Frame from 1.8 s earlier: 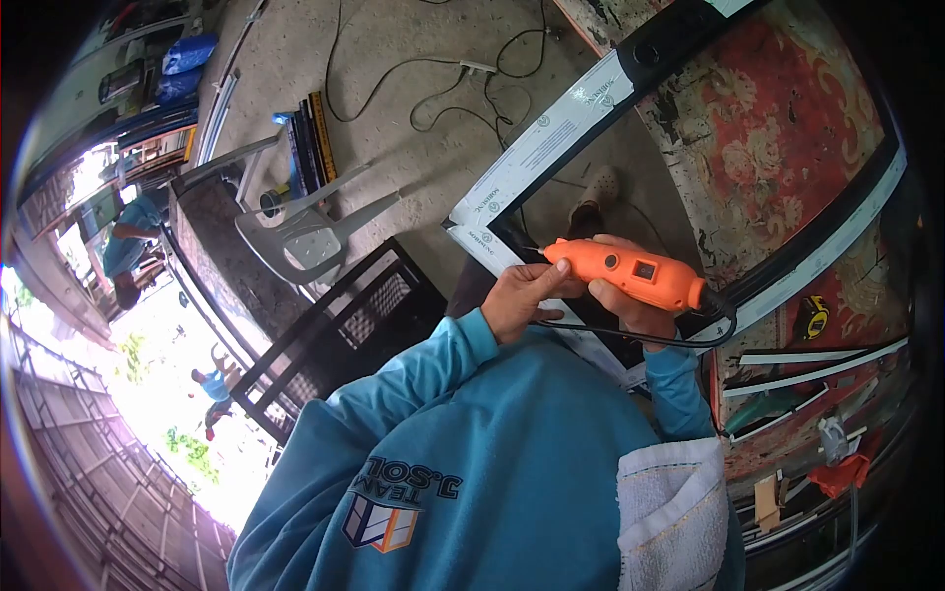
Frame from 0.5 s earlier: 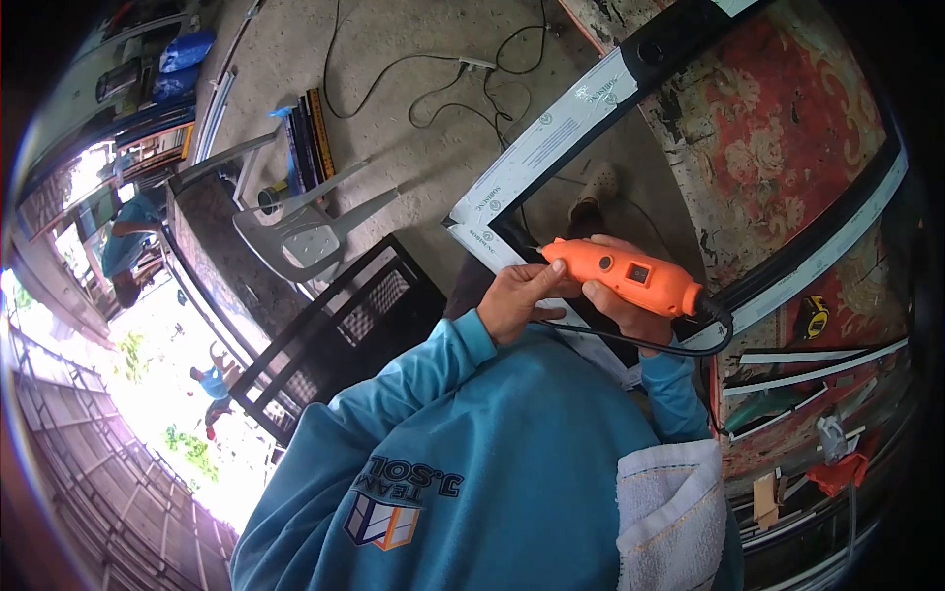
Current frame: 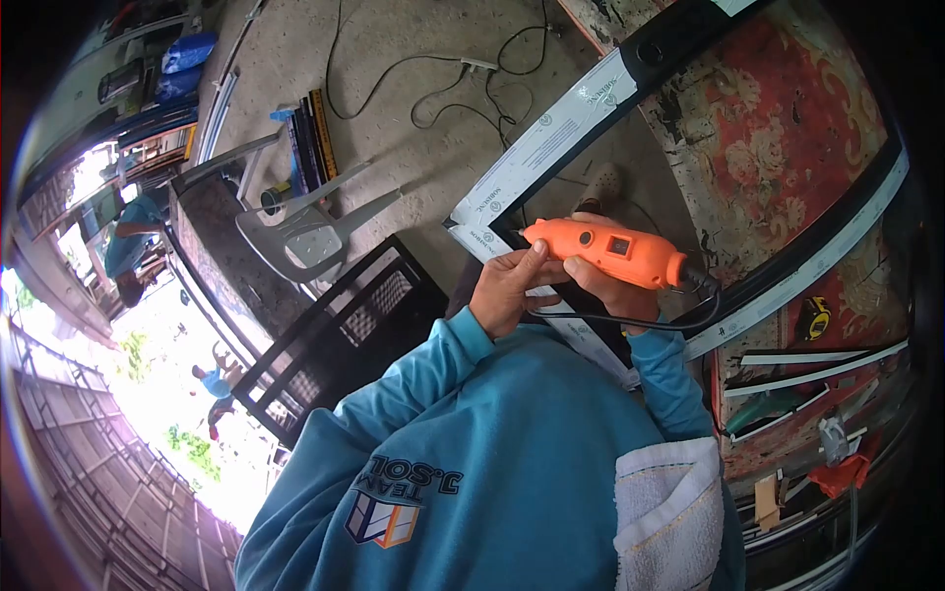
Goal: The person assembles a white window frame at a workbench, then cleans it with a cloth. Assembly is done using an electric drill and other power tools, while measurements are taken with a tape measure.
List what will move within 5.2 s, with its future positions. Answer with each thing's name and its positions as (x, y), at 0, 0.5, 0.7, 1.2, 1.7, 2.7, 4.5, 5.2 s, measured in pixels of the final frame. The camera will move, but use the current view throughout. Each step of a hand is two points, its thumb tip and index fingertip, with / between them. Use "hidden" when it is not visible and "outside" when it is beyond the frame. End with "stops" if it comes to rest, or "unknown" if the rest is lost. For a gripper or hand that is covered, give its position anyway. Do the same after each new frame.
orange corded rotary tool: (605, 251) (626, 270) (641, 286) (693, 313) (729, 330) (715, 347) (687, 368) (652, 309)
left hand: (537, 241)/(560, 258) (554, 258)/(569, 274) (533, 257)/(508, 242) (533, 253)/(514, 238) (512, 229)/(498, 221) (540, 257)/(512, 240) (340, 195)/(333, 182) (408, 259)/(413, 260)
right hand: (576, 267)/(581, 225) (594, 285)/(601, 242) (610, 297)/(616, 253) (667, 321)/(680, 269) (707, 337)/(726, 286) (691, 354)/(715, 296) (661, 371)/(695, 319) (626, 321)/(638, 265)

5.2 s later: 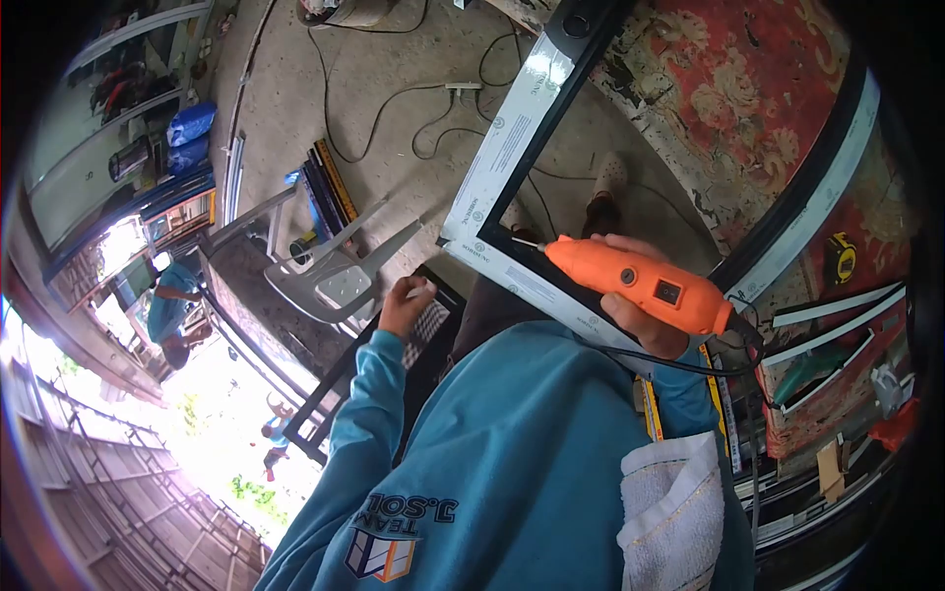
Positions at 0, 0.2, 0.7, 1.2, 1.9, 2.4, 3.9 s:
orange corded rotary tool: (639, 282) (638, 265) (667, 282) (571, 389) (599, 318) (604, 258) (608, 270)
left hand: (418, 282)/(425, 284) (438, 285)/(447, 287) (424, 261)/(429, 264) (542, 370)/(584, 316) (621, 354)/(640, 319) (618, 300)/(641, 282) (611, 320)/(640, 311)
right hand: (613, 300)/(616, 240) (612, 285)/(610, 227) (636, 302)/(649, 231) (493, 381)/(591, 353) (554, 369)/(631, 361) (573, 320)/(647, 317) unknown

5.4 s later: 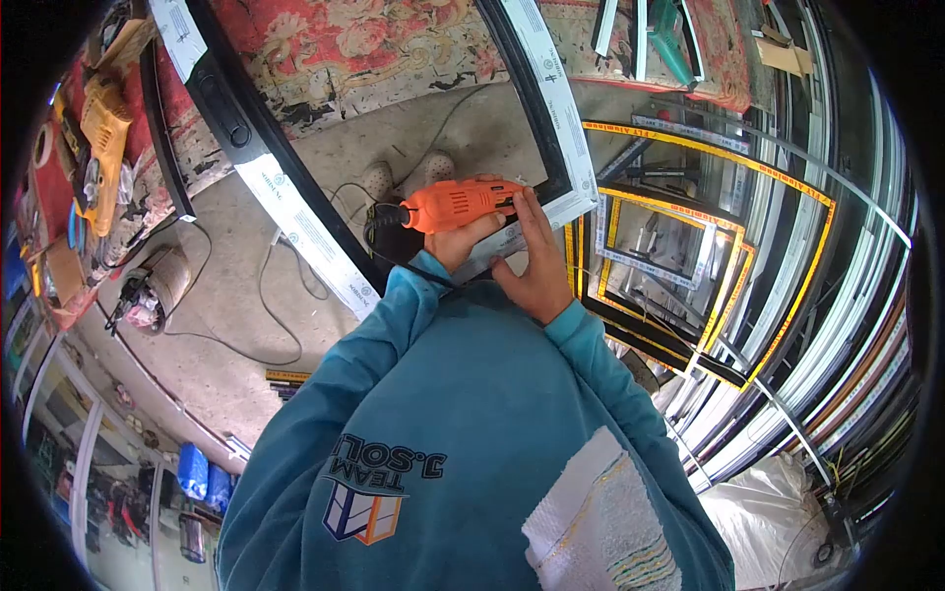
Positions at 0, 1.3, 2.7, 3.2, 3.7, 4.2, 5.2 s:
left hand: (499, 221)/(506, 194) (496, 221)/(503, 194) (489, 220)/(496, 196) (485, 221)/(491, 195) (483, 221)/(491, 198) (481, 221)/(484, 192) (483, 214)/(486, 187)

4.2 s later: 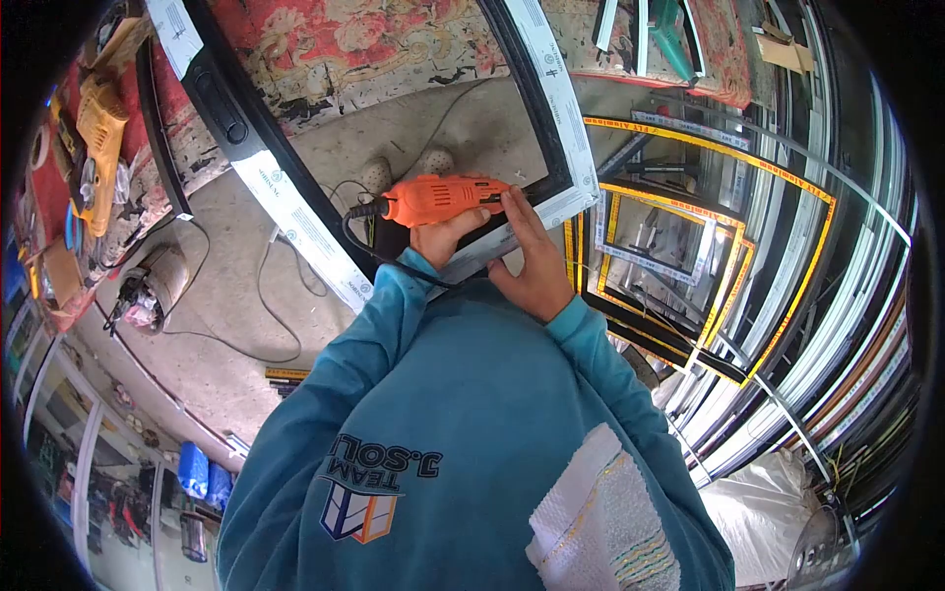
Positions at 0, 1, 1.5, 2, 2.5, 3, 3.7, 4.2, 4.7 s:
orange corded rotary tool: (442, 198) (442, 194) (456, 184) (447, 191) (442, 188) (455, 179) (436, 192) (405, 204) (394, 202)
left hand: (481, 217)/(484, 187) (483, 210)/(486, 182) (499, 202)/(499, 172) (485, 206)/(488, 179) (479, 204)/(485, 178) (496, 197)/(501, 170) (475, 209)/(477, 179) (443, 208)/(436, 173) (434, 205)/(428, 173)

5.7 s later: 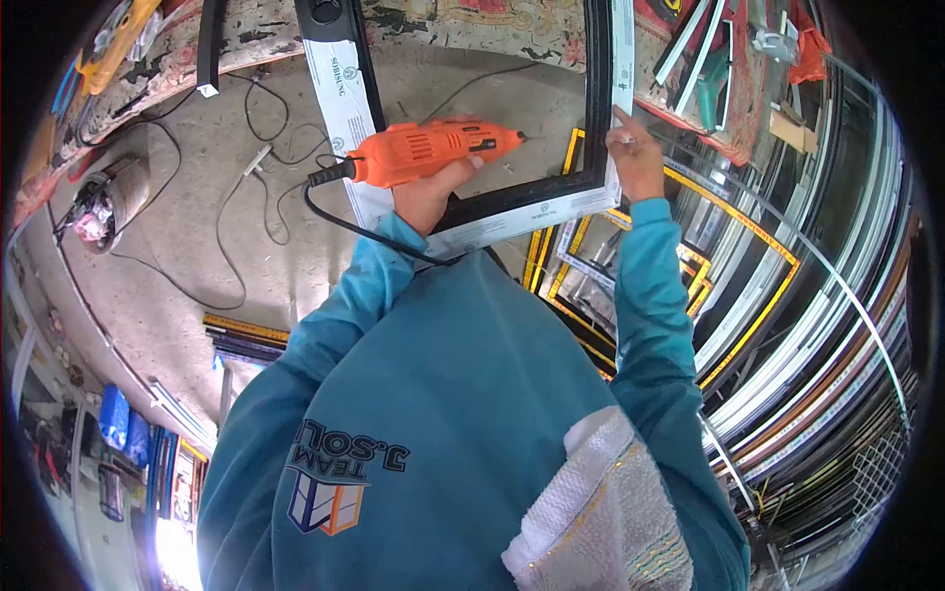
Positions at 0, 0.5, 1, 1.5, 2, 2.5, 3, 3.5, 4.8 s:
orange corded rotary tool: (431, 149) (501, 142) (652, 155) (660, 147) (663, 141) (652, 134) (633, 118) (631, 113) (633, 109)
left hand: (473, 161)/(470, 128) (542, 174)/(543, 148) (654, 212)/(625, 120) (609, 168)/(643, 204) (622, 155)/(649, 160) (613, 150)/(642, 159) (599, 141)/(633, 149) (598, 138)/(635, 147) (599, 136)/(640, 151)
right hand: (612, 137)/(609, 126) (621, 171)/(613, 155) (621, 172)/(631, 138) (638, 144)/(659, 123) (650, 133)/(665, 118) (640, 126)/(652, 112) (621, 109)/(628, 100) (617, 108)/(626, 99) (616, 109)/(625, 92)

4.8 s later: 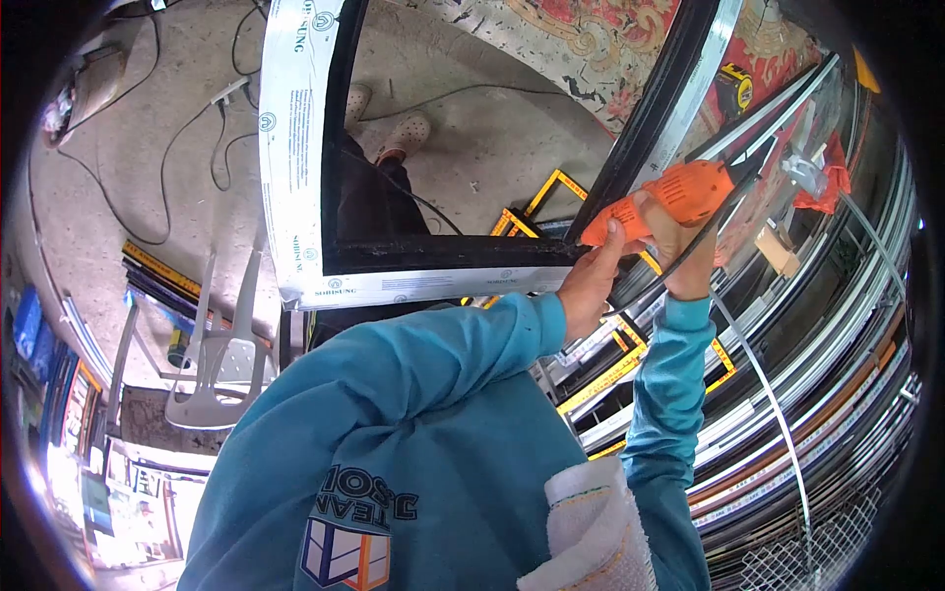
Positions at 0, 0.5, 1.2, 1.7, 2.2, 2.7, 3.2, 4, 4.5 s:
orange corded rotary tool: (661, 202) (664, 205) (671, 221) (666, 224) (665, 231) (660, 224) (666, 229) (703, 263) (726, 411)
left hand: (611, 219)/(641, 244) (615, 223)/(643, 246) (615, 233)/(641, 262) (614, 236)/(630, 258) (611, 239)/(635, 268) (608, 238)/(637, 258) (613, 239)/(638, 273) (651, 302)/(657, 310) (528, 250)/(568, 244)
right hand: (647, 198)/(663, 180) (645, 204)/(665, 181) (650, 214)/(671, 196) (647, 216)/(674, 197) (648, 222)/(674, 207) (643, 216)/(671, 195) (646, 222)/(676, 203) (687, 257)/(715, 241) (721, 399)/(745, 389)

